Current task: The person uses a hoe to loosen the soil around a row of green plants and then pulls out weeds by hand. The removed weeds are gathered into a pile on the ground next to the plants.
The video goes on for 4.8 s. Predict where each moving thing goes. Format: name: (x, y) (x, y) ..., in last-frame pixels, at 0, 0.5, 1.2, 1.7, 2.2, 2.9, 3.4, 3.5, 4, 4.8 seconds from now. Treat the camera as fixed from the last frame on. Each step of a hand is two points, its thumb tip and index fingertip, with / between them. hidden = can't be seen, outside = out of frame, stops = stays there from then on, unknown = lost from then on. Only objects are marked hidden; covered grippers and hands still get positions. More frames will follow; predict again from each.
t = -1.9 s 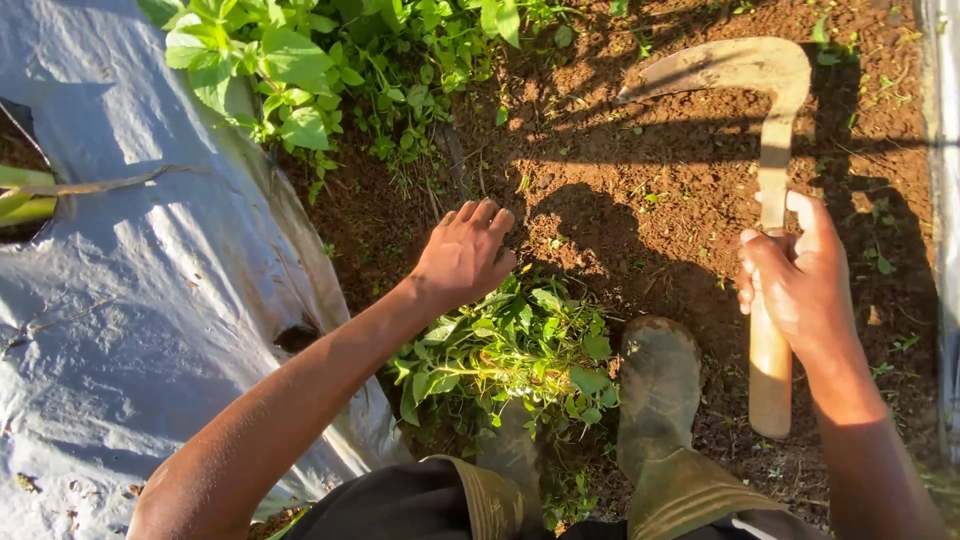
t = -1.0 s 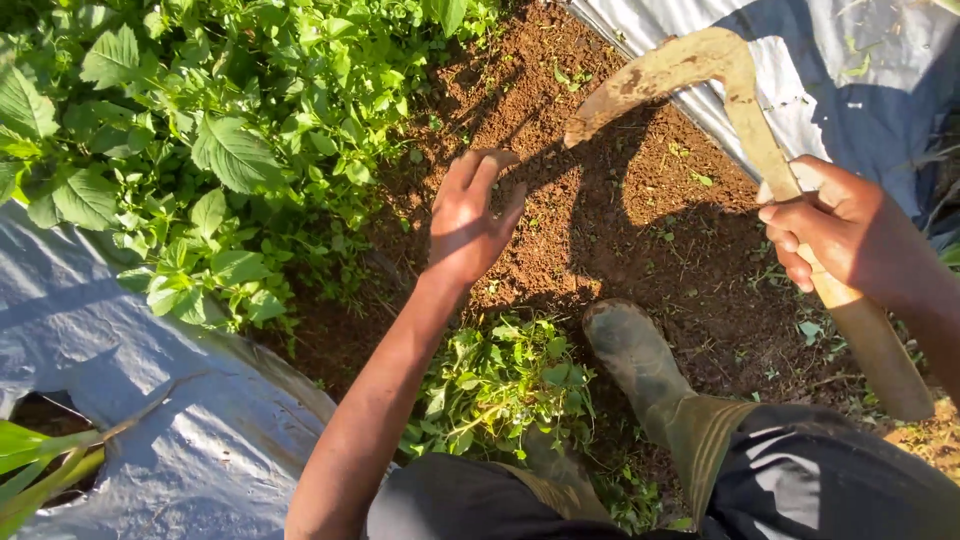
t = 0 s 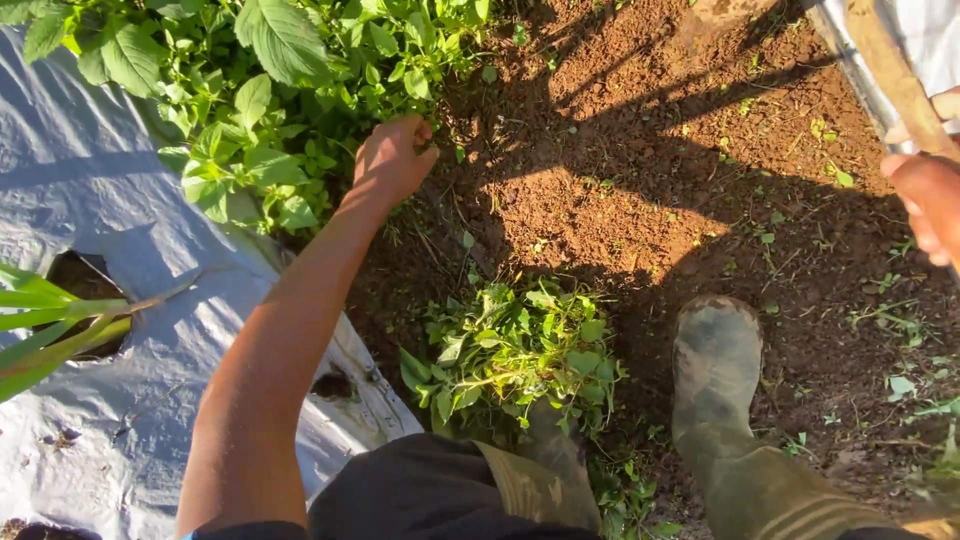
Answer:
sickle with wooden handle: (903, 90) (895, 128) (872, 116) (860, 107) (865, 86) (836, 79) (837, 84) (841, 85) (838, 82) (832, 91)
left hand: (437, 148)/(431, 138) (574, 23)/outside outside/(605, 9) (582, 135)/(582, 143) (587, 212)/(590, 224) (636, 272)/(618, 291) (456, 79)/(467, 46) (450, 87)/(480, 64) (446, 70)/(457, 48) (544, 32)/(539, 37)
right hand: (885, 162)/(919, 176) (868, 173)/(871, 170) (849, 164)/(878, 174) (835, 155)/(839, 157) (834, 140)/(845, 144) (809, 132)/(819, 135) (814, 142)/(822, 144) (818, 144)/(826, 145) (816, 142)/(821, 142) (813, 145)/(818, 147)

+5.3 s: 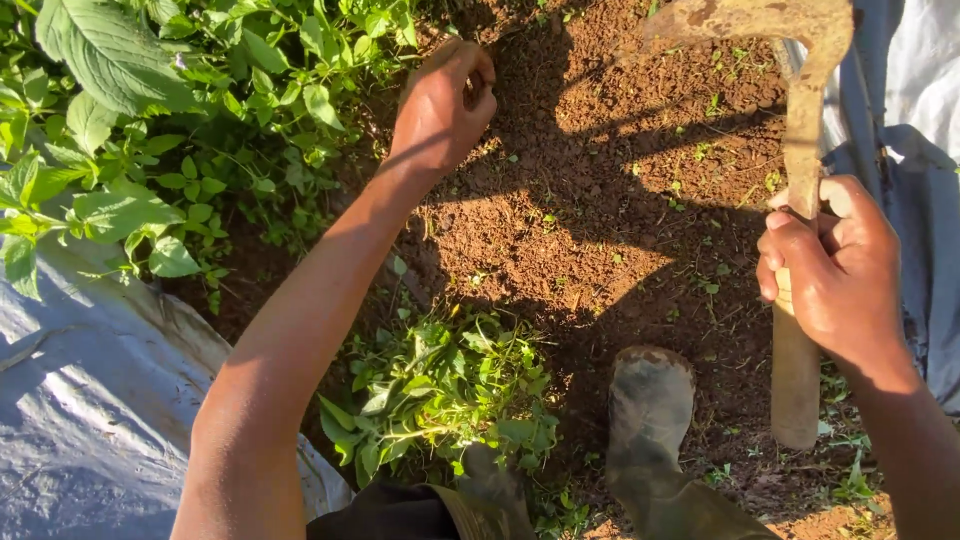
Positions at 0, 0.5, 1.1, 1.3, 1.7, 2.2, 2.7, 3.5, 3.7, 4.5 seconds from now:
sickle with wooden handle: (802, 165) (771, 168) (713, 114) (782, 53) (793, 12) outside outside outside outside (543, 124)
left hand: (480, 90)/(483, 89) (363, 196)/(335, 183) (512, 79)/(512, 46) outside outside outside outside outside (384, 16)/(387, 20) (99, 249)/(129, 270)
right hand: (773, 217)/(782, 222) (757, 221)/(753, 224) (687, 176)/(697, 174) (731, 123)/(743, 123) (743, 88)/(757, 92) (712, 46)/(722, 48) (594, 27)/(592, 35) (648, 61)/(639, 65) (646, 79)/(626, 86) (536, 207)/(518, 205)

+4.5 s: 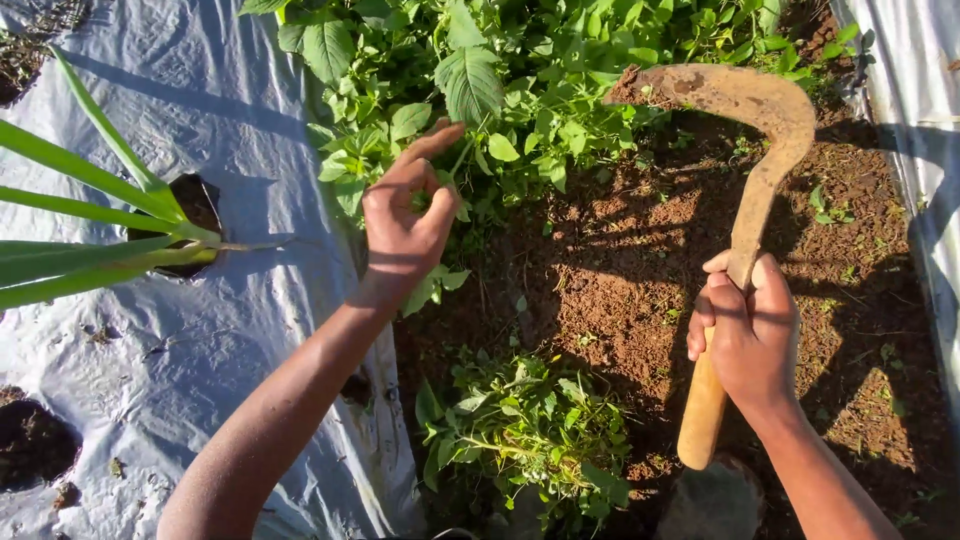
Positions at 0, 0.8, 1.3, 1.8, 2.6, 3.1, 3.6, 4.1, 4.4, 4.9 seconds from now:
sickle with wooden handle: (749, 225) (662, 258) (671, 259) (645, 271) (614, 288) (612, 288) (620, 287) (627, 288) (648, 282) (638, 283)
small leafy weed sprig: hidden (465, 247) (499, 229) (509, 197) (537, 178) (527, 164) (510, 165) (497, 169) (414, 161) (545, 165)
left hand: (445, 192)/(454, 210) (451, 189)/(472, 195) (510, 213)/(508, 203) (502, 210)/(510, 195) (531, 202)/(545, 203) (521, 192)/(527, 207) (502, 191)/(518, 212) (490, 188)/(515, 212) (419, 175)/(440, 180) (535, 191)/(547, 212)
right hand: (718, 279)/(703, 274) (644, 315)/(629, 305) (649, 310)/(634, 303) (621, 313)/(606, 327) (597, 341)/(583, 343) (593, 340)/(580, 338) (593, 344)/(588, 346) (596, 341)/(591, 342) (616, 333)/(612, 333) (607, 338)/(599, 335)

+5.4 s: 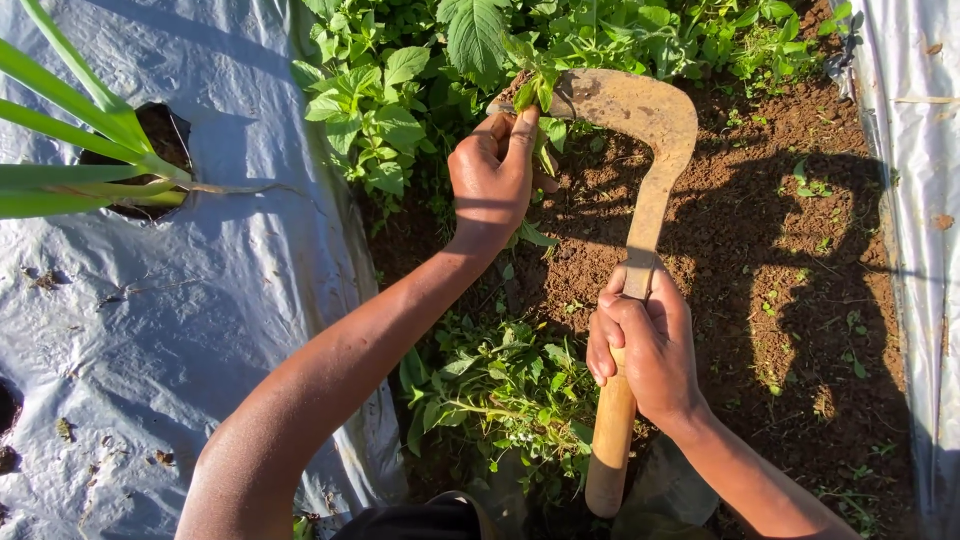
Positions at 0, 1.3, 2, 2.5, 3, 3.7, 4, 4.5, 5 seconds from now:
sickle with wooden handle: (643, 235) (640, 260) (635, 288) (637, 289) (631, 299) (646, 325) (739, 310) (808, 374) (779, 308)
small leafy weed sprig: (537, 93) (536, 122) (573, 190) (580, 176) (573, 161) (524, 168) (525, 332) hidden hidden
left hand: (527, 120)/(541, 150) (496, 130)/(496, 154) (539, 188)/(525, 200) (547, 168)/(521, 186) (542, 148)/(511, 171) (504, 172)/(483, 197) (524, 330)/(514, 337) (517, 326)/(525, 296) (529, 306)/(519, 314)
right hand: (605, 297)/(601, 293) (674, 290)/(671, 253) (671, 303)/(674, 281) (678, 304)/(679, 285) (670, 314)/(667, 291) (685, 335)/(682, 312) (759, 349)/(757, 337) (806, 410)/(790, 430) (770, 338)/(763, 324)

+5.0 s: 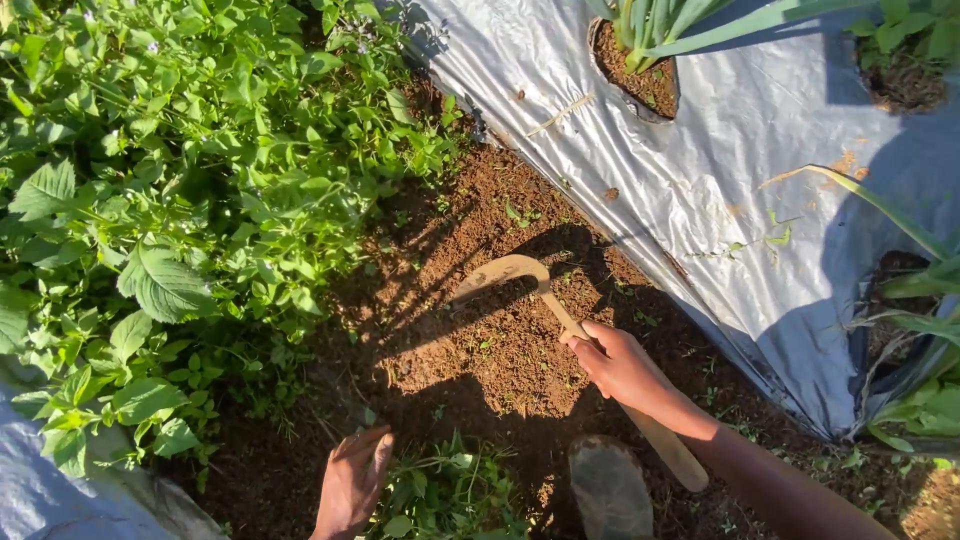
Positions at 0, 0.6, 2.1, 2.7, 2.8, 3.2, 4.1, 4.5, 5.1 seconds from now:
sickle with wooden handle: (564, 316) (595, 338) (382, 445) outside outside outside outside outside outside
heap of pulled weeds: (446, 495) (446, 495) (446, 495) (446, 495) (446, 495) (446, 495) (446, 495) outside outside
left hand: (391, 442)/(395, 449) (354, 380)/(348, 390) outside outside outside outside outside outside outside
right hand: (570, 347)/(566, 334) (610, 393)/(608, 383) (416, 492)/(410, 445) outside outside outside outside outside outside

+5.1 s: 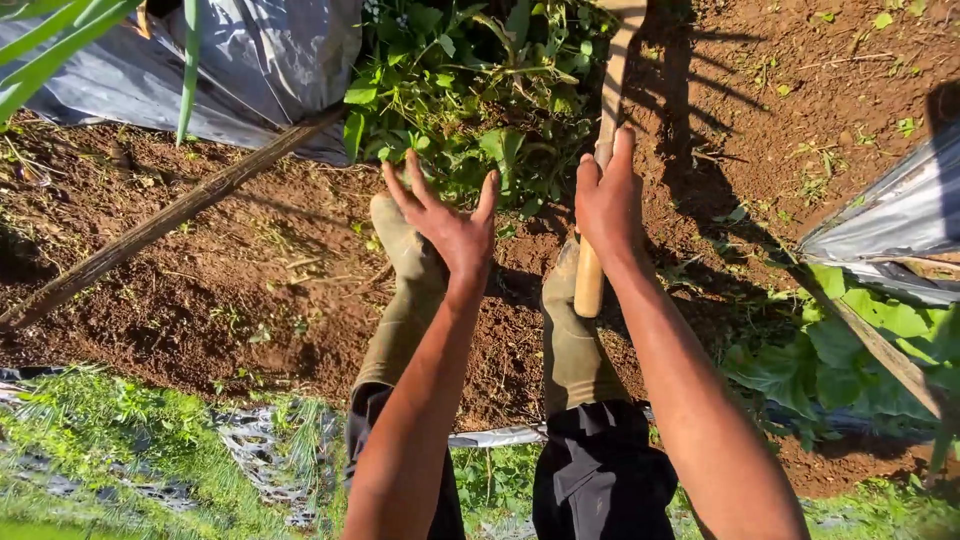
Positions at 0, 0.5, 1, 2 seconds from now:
sickle with wooden handle: (607, 127) (609, 149) (605, 154) (577, 214)
left hand: (491, 170)/(413, 155) (485, 117)/(436, 155) (496, 121)/(454, 151) (476, 151)/(445, 177)
right hand: (596, 154)/(605, 140) (601, 193)/(614, 162) (605, 201)/(625, 153) (576, 258)/(600, 211)

